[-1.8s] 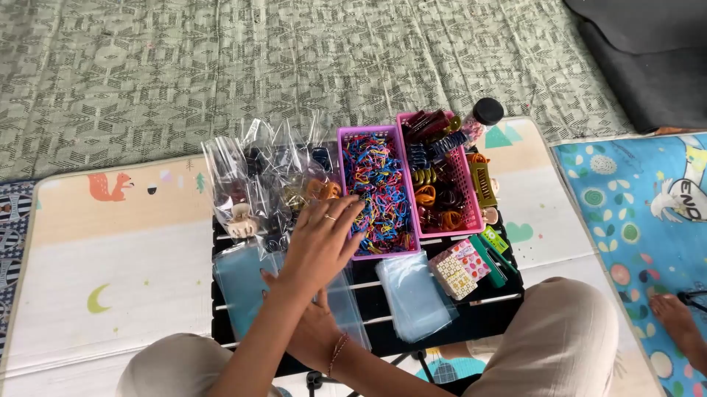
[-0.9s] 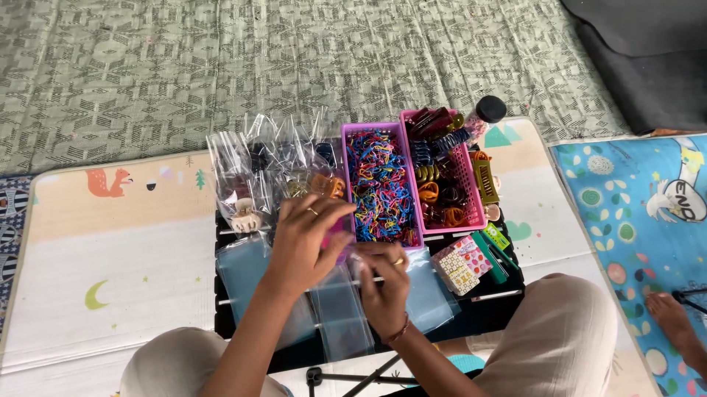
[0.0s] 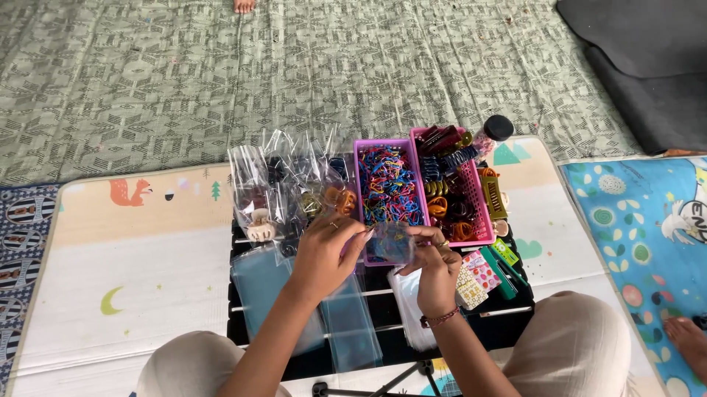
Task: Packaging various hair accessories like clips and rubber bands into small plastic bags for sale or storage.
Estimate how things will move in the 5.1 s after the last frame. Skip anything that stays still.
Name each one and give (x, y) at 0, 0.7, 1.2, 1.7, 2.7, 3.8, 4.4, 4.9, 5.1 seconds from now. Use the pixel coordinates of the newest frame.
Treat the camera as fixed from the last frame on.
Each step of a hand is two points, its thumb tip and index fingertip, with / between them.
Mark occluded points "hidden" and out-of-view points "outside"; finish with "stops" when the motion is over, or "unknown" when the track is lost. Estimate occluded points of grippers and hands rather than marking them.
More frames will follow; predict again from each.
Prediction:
clear plastic bag: (389, 243) (383, 230) (386, 245) (382, 252) (377, 268) (384, 279) (366, 231) stops
left hand: (365, 230)/(363, 235) (362, 226)/(365, 231) (372, 236)/(370, 238) (383, 250)/(384, 215) (369, 255)/(355, 237) (342, 223)/(340, 231) (335, 213)/(334, 218) stops
right hand: (416, 249)/(401, 269) (410, 230)/(407, 221) (410, 227)/(406, 225) (392, 250)/(393, 247) (377, 253)/(378, 248) (384, 252)/(372, 231) (395, 259)/(383, 245) (388, 251)/(383, 234) (385, 259)/(385, 252)

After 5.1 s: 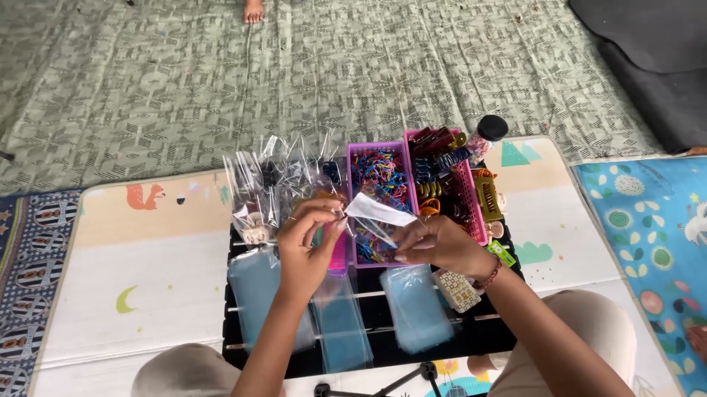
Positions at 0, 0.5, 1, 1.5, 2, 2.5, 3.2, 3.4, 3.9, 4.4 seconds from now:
clear plastic bag: (374, 226) (374, 221) (383, 237) (377, 231) (384, 237) (401, 314) (402, 318) (396, 312) (403, 308) (413, 284)
dark blue hair claw clip: (423, 170) (423, 170) (423, 170) (423, 170) (423, 170) (423, 170) (427, 187) (431, 188) (448, 166) (452, 168)
left hand: (344, 217)/(340, 222) (345, 210)/(340, 220) (356, 231)/(354, 239) (351, 223)/(349, 233) (362, 237)/(357, 243) (385, 291)/(387, 287) (389, 298)/(387, 292) (380, 294)/(378, 288) (387, 286)/(383, 281) (400, 253)/(396, 256)
right hand: (395, 260)/(396, 254) (403, 262)/(404, 260) (402, 268)/(408, 266) (405, 265)/(405, 264) (407, 255)/(410, 240) (423, 200)/(432, 154) (431, 207)/(432, 182) (427, 210)/(435, 184) (448, 198)/(464, 169) (444, 189)/(453, 166)

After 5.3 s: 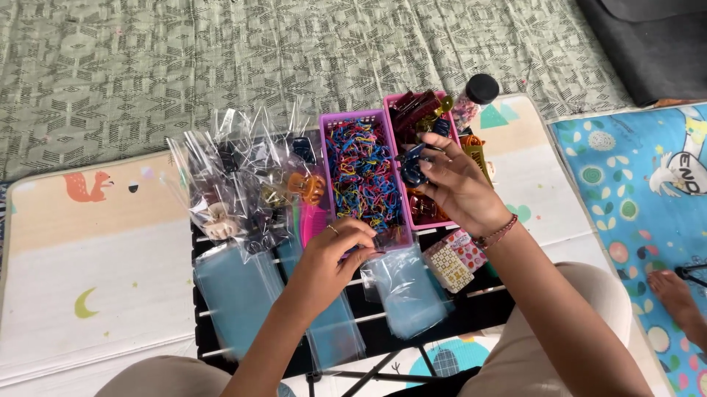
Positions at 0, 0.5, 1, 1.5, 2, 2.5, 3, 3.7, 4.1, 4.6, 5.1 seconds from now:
clear plastic bag: (391, 270) (392, 267) (389, 260) (384, 257) (386, 260) (387, 258) (383, 256) (379, 252) (367, 235) (360, 242) (357, 245)
dark blue hair claw clip: (413, 164) (388, 210) (377, 216) (372, 216) (372, 214) (369, 215) (370, 215) (368, 215) (374, 205) (364, 220) (365, 225)
left hand: (376, 249)/(370, 251) (373, 251)/(370, 253) (369, 245)/(365, 247) (364, 242)/(359, 244) (367, 246)/(368, 251) (370, 246)/(366, 248) (364, 240)/(362, 242) (357, 235)/(356, 237) (377, 241)/(338, 188) (380, 240)/(365, 229) (376, 248)/(363, 222)
right hand: (421, 161)/(421, 138) (395, 218)/(387, 194) (382, 225)/(374, 192) (375, 229)/(370, 193) (377, 220)/(383, 191) (376, 218)/(383, 194) (375, 219)/(385, 195) (375, 225)/(384, 198) (383, 212)/(394, 189) (366, 226)/(380, 208) (368, 237)/(375, 212)

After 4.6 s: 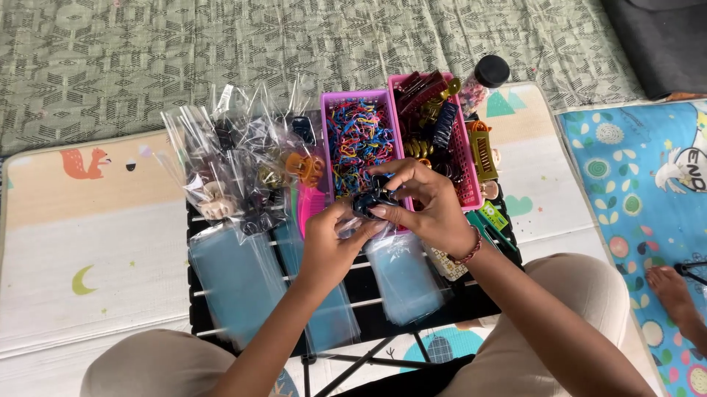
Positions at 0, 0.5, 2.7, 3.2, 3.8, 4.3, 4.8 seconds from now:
dark blue hair claw clip: (372, 202) (374, 207) (356, 199) (367, 209) (375, 229) (374, 229) (376, 224)
left hand: (385, 224)/(371, 212) (382, 232)/(368, 206) (371, 218)/(356, 206) (378, 238)/(370, 206) (383, 248)/(381, 211) (395, 248)/(388, 207) (392, 242)/(384, 201)
right hand: (372, 210)/(387, 191) (374, 220)/(381, 195) outside/(508, 366) (388, 218)/(379, 208) (390, 234)/(392, 230) (390, 231)/(391, 230) (393, 224)/(396, 222)

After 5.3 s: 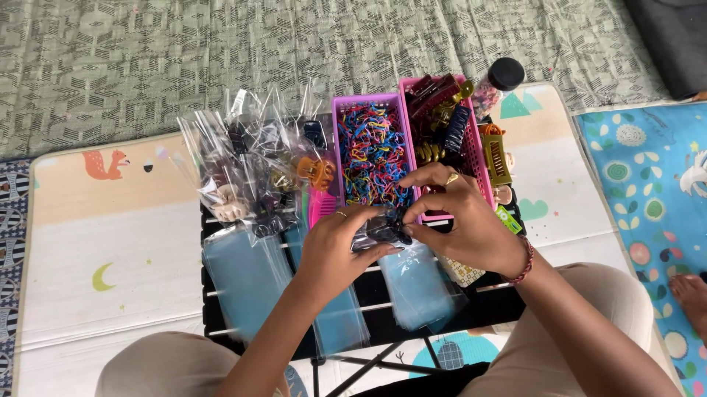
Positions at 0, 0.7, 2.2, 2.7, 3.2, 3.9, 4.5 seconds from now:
clear plastic bag: (381, 234) (376, 239) (381, 238) (387, 239) (391, 243) (387, 237) (358, 195)
dark blue hair claw clip: (383, 226) (376, 233) (379, 235) (383, 238) (385, 242) (378, 235) (366, 203)
left hand: (390, 247)/(382, 208) (392, 256)/(386, 214) (403, 268)/(396, 204) (388, 260)/(388, 215) (392, 263)/(393, 222) (397, 253)/(395, 207) (374, 218)/(358, 175)
right hand: (406, 226)/(408, 226) (392, 233)/(395, 235) (395, 237)/(396, 235) (411, 239)/(407, 234) (410, 244)/(404, 238) (396, 238)/(397, 233) (389, 230)/(387, 166)

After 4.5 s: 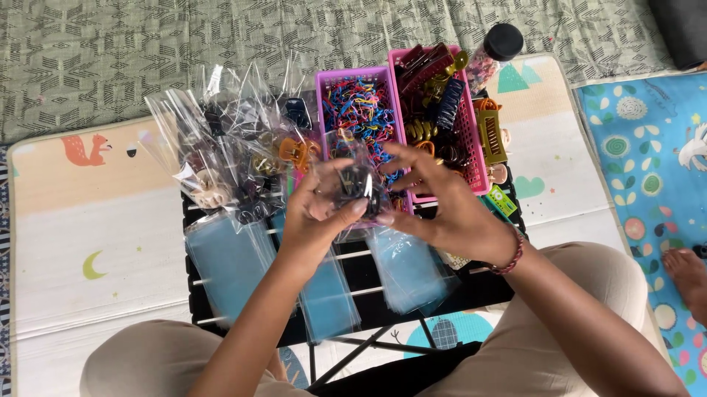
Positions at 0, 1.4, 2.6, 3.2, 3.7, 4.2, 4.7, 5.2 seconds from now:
clear plastic bag: (351, 182) (346, 200) (348, 186) (331, 174) (330, 175) (327, 184) (325, 177) (332, 182)
dark blue hair claw clip: (360, 190) (355, 211) (361, 210) (355, 199) (363, 186) (363, 189) (360, 185) (374, 199)
left hand: (368, 206)/(352, 160) (352, 185)/(341, 189) (361, 191)/(361, 168) (331, 178)/(337, 157) (341, 185)/(346, 154) (339, 185)/(338, 163) (335, 176)/(335, 154) (348, 189)/(347, 169)
right hand: (384, 218)/(381, 150) (372, 231)/(378, 225) (363, 239)/(358, 207) (355, 240)/(356, 195) (360, 218)/(367, 220) (359, 216)/(374, 228) (366, 207)/(363, 215) (404, 171)/(399, 181)

